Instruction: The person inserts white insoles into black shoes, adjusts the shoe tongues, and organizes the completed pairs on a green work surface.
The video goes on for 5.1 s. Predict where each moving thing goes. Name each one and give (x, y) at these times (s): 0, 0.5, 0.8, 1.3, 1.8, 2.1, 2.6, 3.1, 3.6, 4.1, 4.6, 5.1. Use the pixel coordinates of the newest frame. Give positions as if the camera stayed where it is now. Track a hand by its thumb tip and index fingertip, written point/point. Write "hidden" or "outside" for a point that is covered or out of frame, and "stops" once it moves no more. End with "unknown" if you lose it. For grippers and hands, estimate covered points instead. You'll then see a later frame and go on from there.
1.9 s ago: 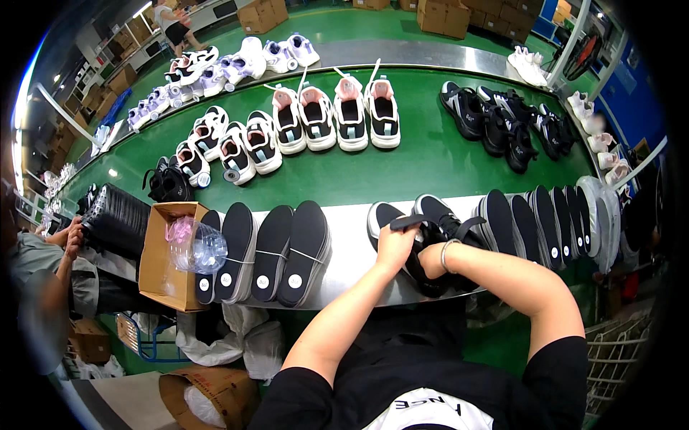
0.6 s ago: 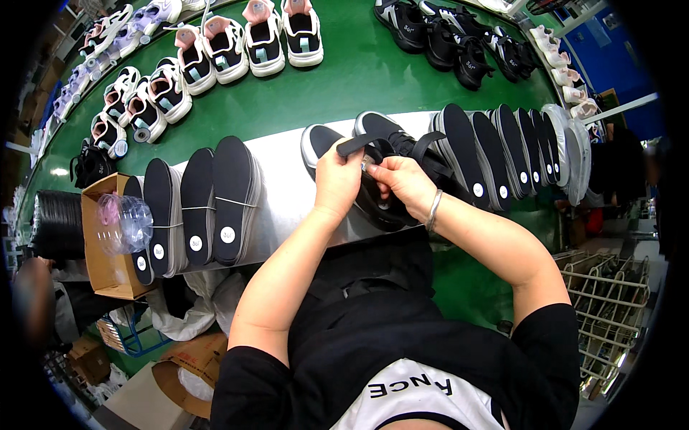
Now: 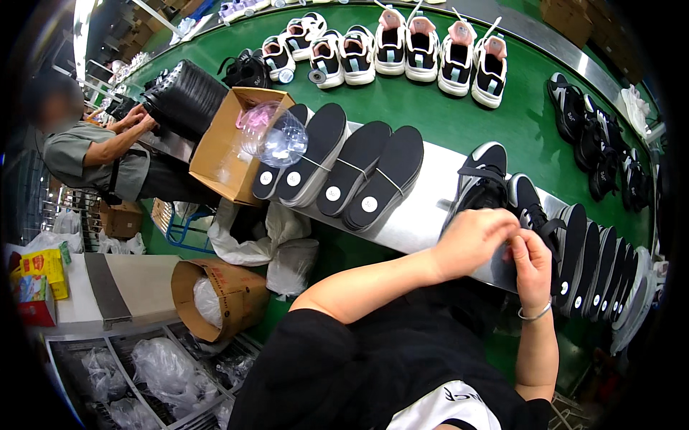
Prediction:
black sneaker with grey toe and strap: (478, 188) (478, 188) (479, 185) (459, 181) stops
black sneaker with grey toe and strap: (534, 220) (534, 220) (534, 220) (534, 220) (533, 238) (524, 237) (531, 242) (534, 241) (535, 239) (538, 241) (539, 243) (545, 245)
black insole with white underside: hidden hidden hidden (587, 264) (599, 278) (558, 299) (549, 271) (547, 265) (545, 265) (544, 265) (542, 265) hidden
left hand: (509, 227)/(513, 220) (395, 155)/(384, 133) (479, 251)/(486, 240) (530, 265)/(544, 216) (540, 231)/(538, 217) (539, 227)/(536, 219) (544, 225)/(540, 218) (547, 224)/(543, 218) (548, 223)/(543, 220) (551, 224)/(547, 218) (554, 227)/(549, 222) (556, 231)/(552, 225)

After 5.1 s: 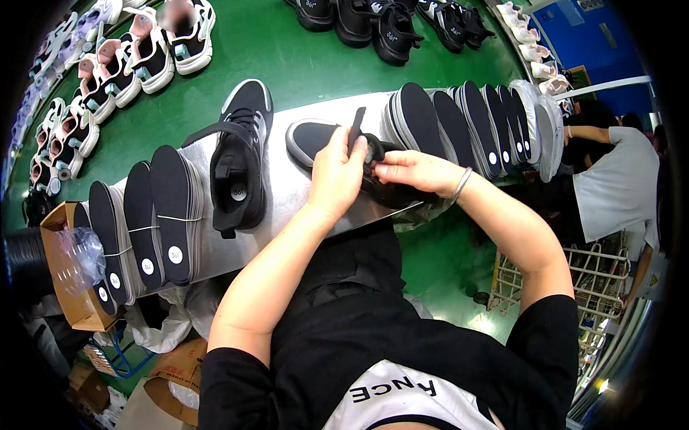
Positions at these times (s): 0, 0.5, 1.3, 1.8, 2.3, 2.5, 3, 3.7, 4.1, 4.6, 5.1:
black sneaker with grey toe and strap: (240, 157) (240, 157) (240, 157) (240, 157) (240, 157) (240, 157) (201, 89) (166, 59) stops
black sneaker with grey toe and strap: (361, 163) (361, 160) (353, 168) (306, 166) (315, 171) (301, 172) (252, 99) (201, 53) stops
black sneaker with grey toe and strap: (312, 12) (312, 12) (312, 12) (312, 12) (312, 12) (312, 12) (312, 12) (312, 12) (312, 12) (312, 12) (254, 5)
black sneaker with grey toe and strap: (354, 20) (354, 20) (354, 20) (354, 20) (354, 20) (354, 20) (354, 20) (354, 20) (354, 20) (354, 20) outside
black sneaker with grey side stripes: (393, 33) (393, 33) (393, 33) (393, 33) (393, 33) (393, 33) (393, 33) (393, 33) outside (394, 7) (384, 18)
black sneaker with grey side stripes: outside outside outside outside outside outside outside outside outside outside (412, 12)
black insole with white underside: hidden hidden hidden hidden (338, 197) (315, 202) hidden hidden hidden hidden hidden
left hand: (364, 139)/(357, 134) (364, 140)/(365, 141) (346, 194)/(362, 167) (386, 194)/(374, 170) (39, 269)/(29, 269) (140, 232)/(109, 209) (209, 106)/(207, 79) (301, 144)/(290, 121) (305, 142)/(294, 124) (309, 140)/(299, 122) (298, 136)/(287, 119)
right hand: (381, 178)/(373, 173) (375, 144)/(379, 165) (430, 175)/(432, 185) (401, 192)/(400, 190) (358, 197)/(358, 175) (329, 211)/(334, 188) (339, 121)/(338, 105) (388, 13)/(381, 7) (390, 21)/(395, 21) outside (281, 48)/(268, 34)

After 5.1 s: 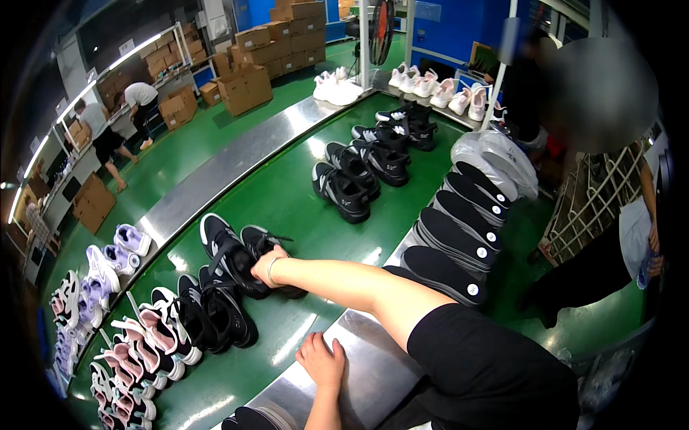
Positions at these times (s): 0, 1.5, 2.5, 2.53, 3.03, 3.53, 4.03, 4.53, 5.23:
black sneaker with grey toe and strap: (233, 254) (339, 392) (345, 389) (347, 388) (347, 386) (350, 380) (348, 380) (342, 372) (347, 378)
black sneaker with grey toe and strap: (269, 254) (354, 367) stops
left hand: (335, 342)/(319, 334) (321, 351)/(325, 355) (331, 350)/(332, 354) (331, 350)/(333, 354) (326, 349)/(335, 353) (328, 348)/(333, 351) (332, 353)/(333, 351) (348, 360)/(344, 357) (345, 359)/(338, 354)
right hand: (278, 285)/(260, 276) (424, 364)/(426, 359) (387, 374)/(386, 371) (383, 374)/(382, 371) (384, 367)/(378, 360) (409, 375)/(399, 368) (394, 382)/(381, 370) (367, 362)/(365, 354) (386, 380)/(376, 349)

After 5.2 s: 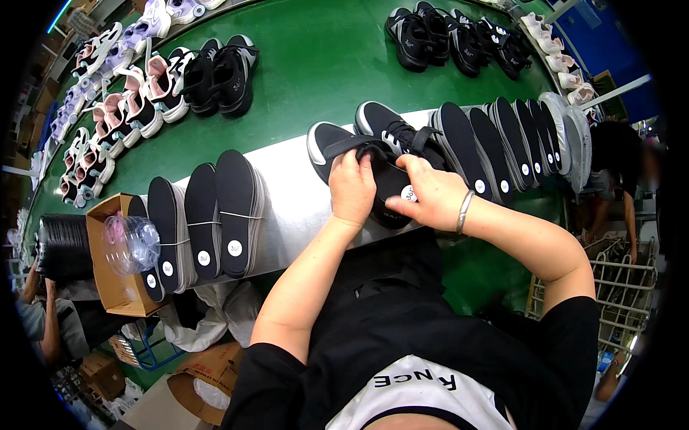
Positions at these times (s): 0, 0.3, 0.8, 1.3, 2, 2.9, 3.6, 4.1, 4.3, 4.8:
black sneaker with grey toe and strap: (361, 172) (364, 173) (354, 173) (354, 173) (359, 179) (321, 183) (328, 175) (308, 172) stops
black sneaker with grey toe and strap: (401, 138) (401, 138) (401, 138) (401, 138) (401, 138) (401, 138) (401, 138) (390, 162) (390, 165) (397, 180)
black insole with white underside: (396, 183) (390, 183) hidden hidden (383, 200) (328, 208) (332, 199) (310, 195) stops
black insole with white underside: (490, 150) (490, 150) (490, 150) (490, 150) (490, 150) (490, 150) (490, 150) (490, 143) (513, 154) (500, 211)
left hand: (367, 155)/(363, 148) (367, 150)/(363, 147) (367, 151)/(366, 145) (362, 152)/(359, 144) (360, 150)/(361, 149) (300, 198)/(306, 183) (344, 238)/(338, 215) (393, 194)/(379, 131) (400, 165)/(395, 145) (410, 161)/(397, 154)
right hand: (395, 201)/(403, 165) (410, 205)/(417, 193) (395, 197)/(394, 198) (395, 220)/(394, 192) (371, 193)/(367, 184) (403, 200)/(398, 192) (439, 187)/(446, 168) (488, 160)/(506, 153) (517, 149)/(512, 159) (489, 205)/(492, 217)

